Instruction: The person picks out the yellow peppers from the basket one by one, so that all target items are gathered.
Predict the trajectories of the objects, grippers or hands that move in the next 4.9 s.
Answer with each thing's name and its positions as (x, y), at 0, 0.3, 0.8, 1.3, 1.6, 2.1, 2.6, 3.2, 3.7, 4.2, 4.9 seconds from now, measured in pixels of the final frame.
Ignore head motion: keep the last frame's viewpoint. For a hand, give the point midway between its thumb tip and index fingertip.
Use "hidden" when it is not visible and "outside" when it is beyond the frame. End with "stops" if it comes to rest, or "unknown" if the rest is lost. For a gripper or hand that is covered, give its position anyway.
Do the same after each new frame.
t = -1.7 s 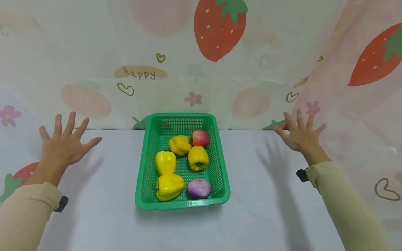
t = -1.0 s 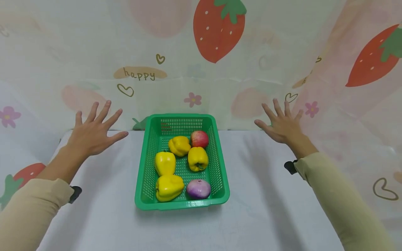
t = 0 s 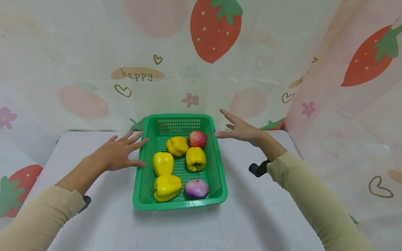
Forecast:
yellow bell pepper: (195, 159) (195, 159) (195, 159) (195, 159) (195, 159) (195, 159) (193, 161) (191, 163) (195, 150) (206, 126) (231, 127)
right hand: (214, 122) (205, 132) (197, 140) (191, 146) (190, 148) (189, 153) (188, 156) (189, 158) (191, 146) (204, 123) (227, 124)

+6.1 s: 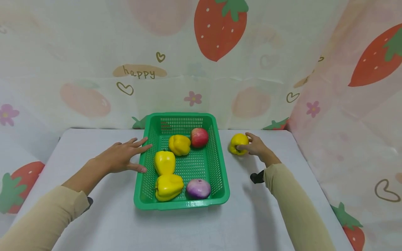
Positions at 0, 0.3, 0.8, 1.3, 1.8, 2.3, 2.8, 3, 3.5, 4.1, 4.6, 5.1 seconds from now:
yellow bell pepper: (180, 145) (180, 145) (180, 145) (180, 145) (180, 145) (180, 145) (180, 145) (180, 145) (179, 144) (180, 144) (181, 141) (193, 122)
right hand: (237, 139) (238, 134) (229, 121) (214, 116) (197, 122) (185, 132) (179, 136) (176, 137) (177, 139) (177, 140) (179, 135) (191, 118)

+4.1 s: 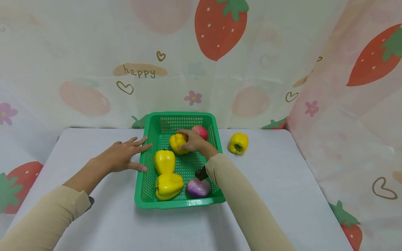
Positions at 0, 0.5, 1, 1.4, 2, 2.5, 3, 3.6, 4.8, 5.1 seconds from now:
yellow bell pepper: (180, 144) (181, 140) (194, 121) (220, 111) (257, 120) (265, 135) (265, 142) (266, 142) (267, 146) (267, 146)
right hand: (177, 139) (179, 135) (191, 118) (215, 108) (249, 116) (257, 130) (259, 136) (261, 137) (250, 119) (234, 115)

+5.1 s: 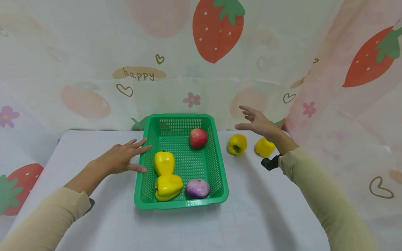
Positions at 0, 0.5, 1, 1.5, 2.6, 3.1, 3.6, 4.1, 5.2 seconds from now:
yellow bell pepper: (164, 162) (164, 162) (164, 162) (164, 162) (164, 162) (164, 162) (164, 162) (167, 155) (215, 133)
right hand: (233, 117) (209, 116) (184, 130) (171, 142) (164, 156) (164, 156) (164, 156) (167, 148) (212, 129)

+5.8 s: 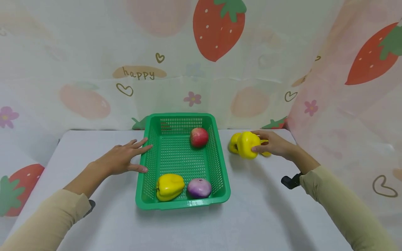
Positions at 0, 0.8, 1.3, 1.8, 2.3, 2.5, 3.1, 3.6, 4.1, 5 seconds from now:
yellow bell pepper: (249, 145) (269, 163) stops
right hand: (244, 140) (262, 157) (265, 159) (267, 151) (254, 133) (239, 132) (200, 140) (180, 155) (172, 165) (165, 174)

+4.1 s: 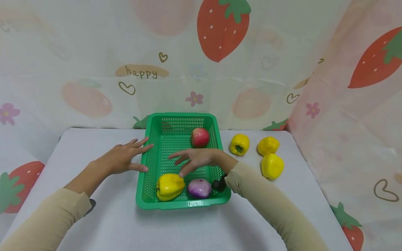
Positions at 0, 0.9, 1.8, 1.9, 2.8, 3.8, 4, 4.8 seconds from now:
yellow bell pepper: (171, 187) (171, 187) (170, 188) (170, 188) (172, 184) (210, 145) (219, 143) (243, 155)
right hand: (173, 164) (165, 174) (164, 181) (164, 181) (168, 174) (204, 139) (213, 136) (238, 147)

